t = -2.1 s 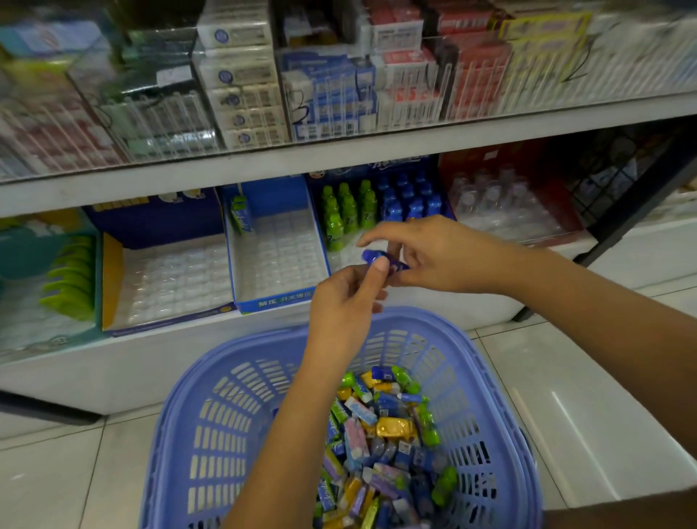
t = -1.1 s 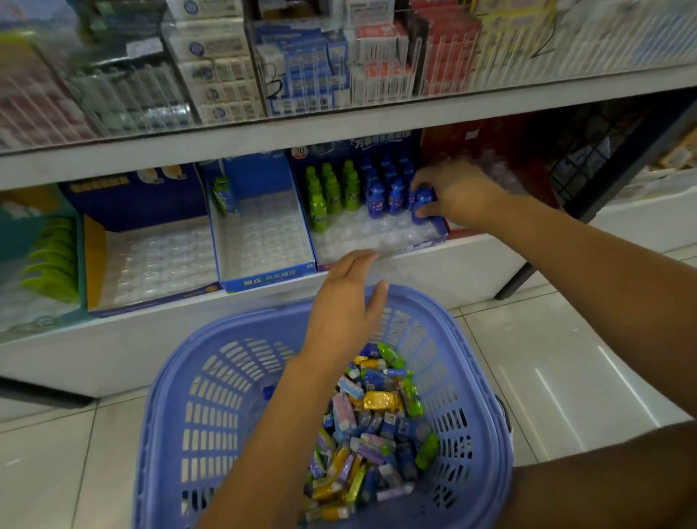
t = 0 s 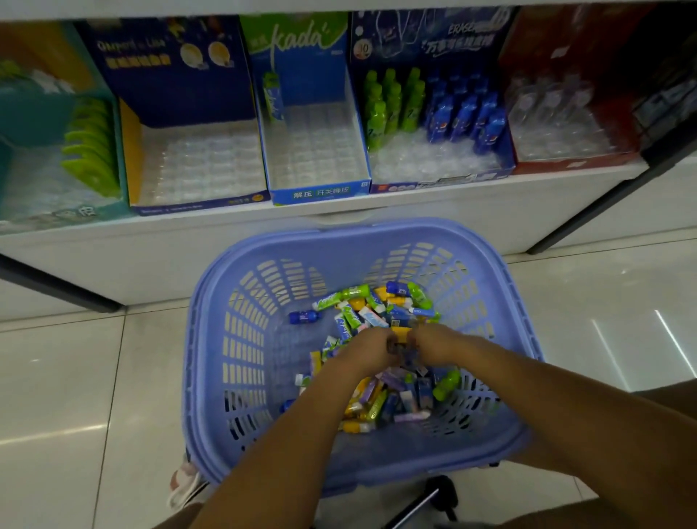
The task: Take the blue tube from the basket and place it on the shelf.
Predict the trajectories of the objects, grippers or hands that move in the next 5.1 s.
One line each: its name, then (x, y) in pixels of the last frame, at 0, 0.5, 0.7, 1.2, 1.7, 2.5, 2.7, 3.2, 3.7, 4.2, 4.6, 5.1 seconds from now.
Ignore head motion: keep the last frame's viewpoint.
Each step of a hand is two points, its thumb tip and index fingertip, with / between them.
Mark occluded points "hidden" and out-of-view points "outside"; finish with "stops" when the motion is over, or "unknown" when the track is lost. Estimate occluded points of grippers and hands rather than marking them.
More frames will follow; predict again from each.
blue eraser with clear cap: hidden hidden hidden (402, 251) (285, 199) (162, 118) (161, 119) (149, 115) stops
blue eraser with clear cap: hidden hidden (359, 329) (352, 277) (247, 209) (133, 201) (135, 204) (132, 207) (145, 121) (181, 113) stops
left hand: (398, 358)/(395, 356) (370, 329)/(368, 326) (372, 324)/(373, 327) (375, 259)/(382, 273) (277, 202)/(286, 204) (153, 192)/(169, 200) (151, 191)/(167, 199) (100, 179)/(152, 182) (143, 150)/(145, 140) (205, 191)/(204, 179) (206, 190)/(207, 181) (342, 303)/(335, 320)
right hand: (416, 357)/(424, 361) (411, 354)/(420, 346) (402, 363)/(417, 352) (390, 261)/(394, 248) (283, 208)/(270, 157) (165, 110)/(153, 93) (161, 109)/(156, 101) (130, 104)/(134, 91) (156, 117)/(158, 104) (197, 107)/(199, 112) (199, 111)/(199, 108) (379, 332)/(390, 334)

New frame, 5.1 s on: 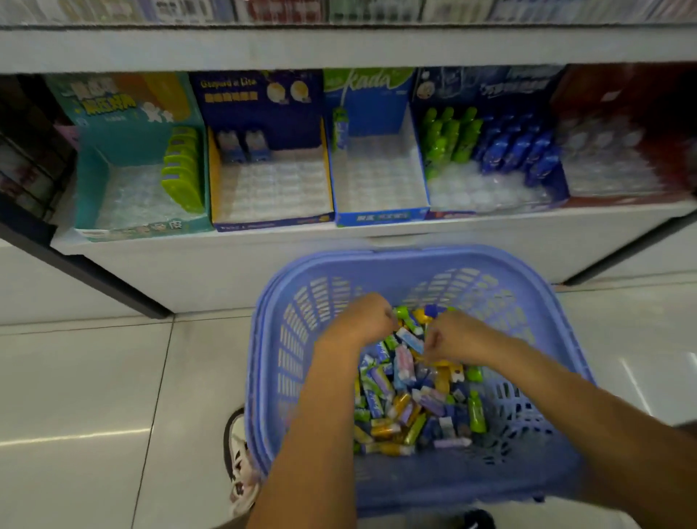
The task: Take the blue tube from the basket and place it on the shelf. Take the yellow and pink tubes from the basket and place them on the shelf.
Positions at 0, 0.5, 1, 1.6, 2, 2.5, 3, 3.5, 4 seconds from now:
pink and blue stick eraser: hidden hidden (468, 279) (453, 136) (395, 132) (381, 110) (377, 119) (375, 126) (375, 126)
yellow and purple stick eraser: hidden hidden (444, 303) (395, 188) (361, 184) (357, 186) (358, 187) (351, 165) (403, 114)
left hand: (391, 323)/(385, 339) (429, 404)/(421, 387) (437, 306)/(436, 310) (388, 201)/(396, 203) (357, 195)/(366, 199) (353, 195)/(363, 200) (353, 196)/(363, 199) (348, 180)/(345, 161) (398, 209)/(380, 180)
right hand: (427, 353)/(436, 356) (438, 390)/(442, 391) (474, 280)/(465, 275) (466, 108)/(459, 90) (384, 123)/(390, 109) (387, 94)/(388, 101) (378, 106)/(376, 97) (360, 99)/(379, 126) (410, 94)/(407, 100)

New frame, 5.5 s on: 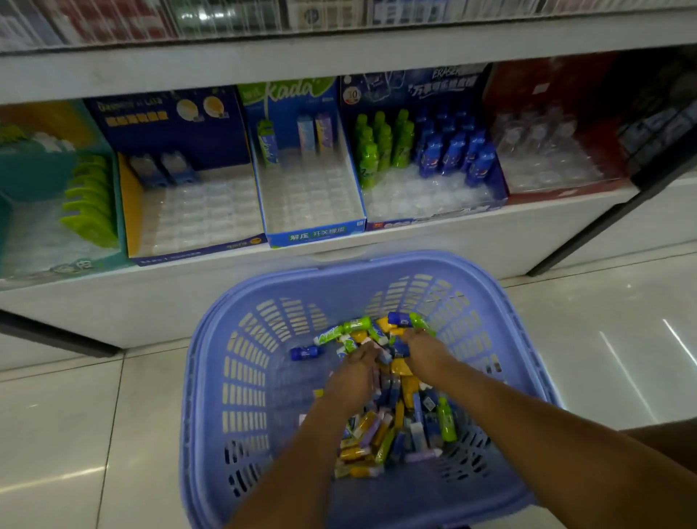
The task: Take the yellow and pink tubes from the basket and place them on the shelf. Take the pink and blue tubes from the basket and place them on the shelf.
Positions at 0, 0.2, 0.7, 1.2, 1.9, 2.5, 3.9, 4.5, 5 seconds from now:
blue eraser with clear cap: hidden hidden (413, 329) (312, 247) (142, 178) (143, 178) stops
pink and blue stick eraser: hidden hidden hidden (257, 250) (144, 243) (142, 244) (322, 131) (315, 138) (313, 142)
left hand: (372, 368)/(376, 348) (381, 354)/(381, 345) (381, 350)/(373, 353) (242, 246)/(242, 245) (105, 245)/(93, 228) (102, 250)/(96, 234) (321, 219)/(313, 194) (324, 225)/(309, 199) (320, 218)/(313, 194)
right hand: (413, 355)/(406, 333) (404, 364)/(410, 359) (399, 320)/(388, 326) (297, 252)/(289, 234) (140, 174)/(141, 156) (138, 160)/(145, 151) (322, 121)/(320, 117) (304, 120)/(304, 120) (307, 132)/(308, 121)

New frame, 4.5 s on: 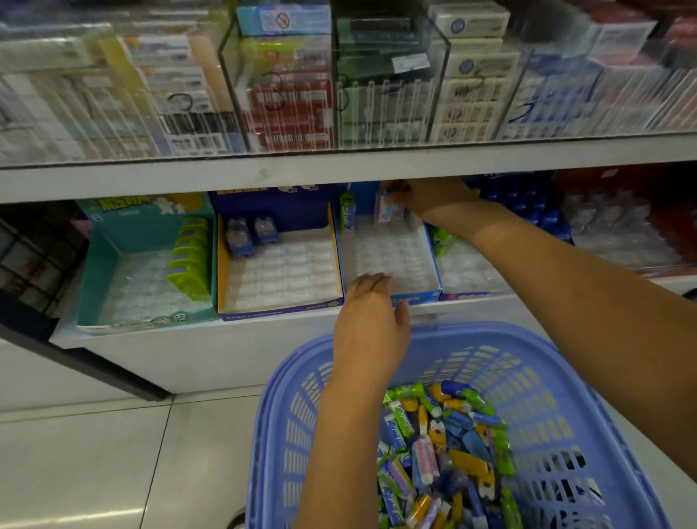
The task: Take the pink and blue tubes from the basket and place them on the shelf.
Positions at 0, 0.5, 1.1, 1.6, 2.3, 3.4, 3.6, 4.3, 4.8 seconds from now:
pink and blue stick eraser: hidden hidden hidden (420, 440) (452, 301) (385, 216) (385, 218) (383, 214) hidden
pink and blue stick eraser: hidden hidden hidden hidden (412, 329) (372, 281) (374, 278) (398, 214) (388, 225)
left hand: (402, 294)/(386, 266) (403, 289)/(393, 263) (427, 470)/(420, 467) (422, 461)/(415, 461) (418, 320)/(433, 321) (377, 284)/(370, 271) (378, 282)/(375, 265) (409, 296)/(396, 267) (406, 299)/(393, 266)
right hand: (384, 194)/(381, 193) (387, 205)/(385, 195) (462, 449)/(459, 455) (429, 444)/(430, 455) (458, 306)/(456, 291) (390, 208)/(392, 201) (390, 205)/(395, 200) (409, 206)/(409, 197) (392, 219)/(393, 212)

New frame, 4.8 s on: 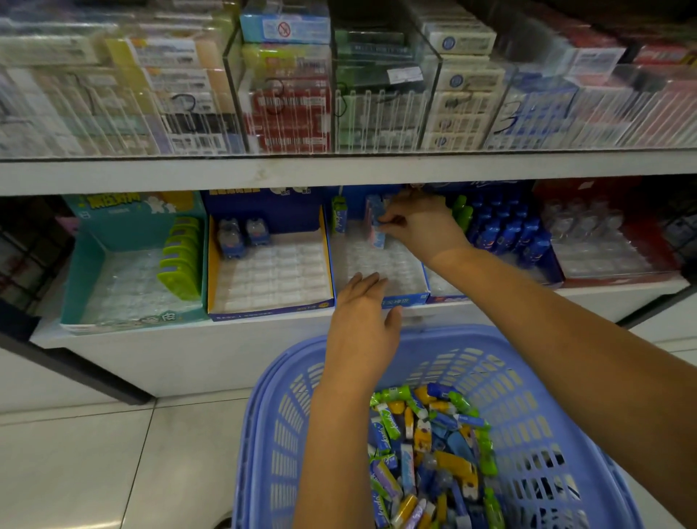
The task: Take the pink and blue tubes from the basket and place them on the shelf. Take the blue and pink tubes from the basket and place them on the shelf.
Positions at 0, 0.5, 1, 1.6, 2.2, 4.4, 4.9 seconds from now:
pink and blue stick eraser: hidden hidden hidden (438, 388) (416, 232) (382, 239) (382, 239)
blue and green stick eraser: hidden hidden hidden (392, 437) (371, 320) hidden hidden
left hand: (395, 301)/(383, 269) (394, 388)/(392, 402) (372, 488)/(365, 459) (396, 430)/(394, 425) (372, 292)/(395, 302) (385, 297)/(378, 275) (386, 298)/(379, 275)
right hand: (382, 224)/(384, 216) (423, 379)/(427, 381) (418, 469)/(395, 459) (433, 376)/(442, 375) (419, 231)/(415, 220) unknown

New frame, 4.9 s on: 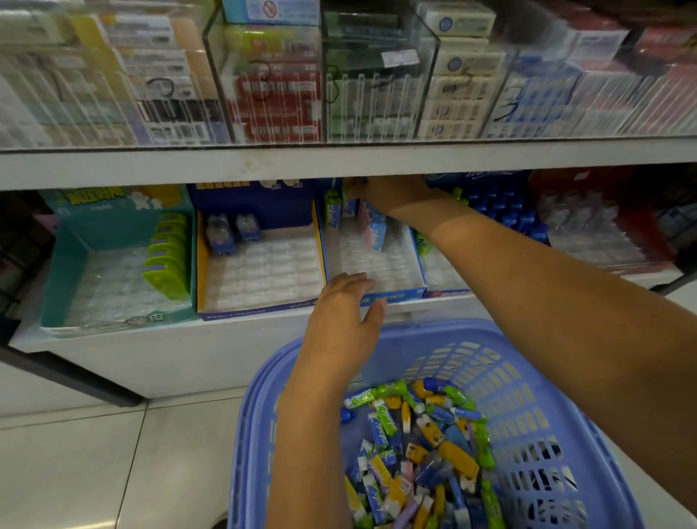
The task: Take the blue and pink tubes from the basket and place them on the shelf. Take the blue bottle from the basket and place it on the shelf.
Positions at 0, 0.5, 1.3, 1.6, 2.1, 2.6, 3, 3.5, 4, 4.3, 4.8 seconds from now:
blue eraser with clear cap: hidden hidden hidden (430, 394) (404, 327) (262, 227) (251, 233) (246, 235) stops
blue eraser with clear cap: hidden hidden hidden (415, 413) (378, 350) (220, 304) (211, 308) (222, 298) (232, 234) (213, 245) (214, 252)
left hand: (382, 293)/(374, 270) (386, 288)/(397, 300) (389, 473)/(385, 481) (417, 406)/(414, 409) (366, 339)/(368, 336) (211, 288)/(215, 286) (221, 293)/(220, 277) (233, 296)/(237, 277) (251, 298)/(233, 268) (259, 310)/(246, 286) (255, 294)/(270, 295)

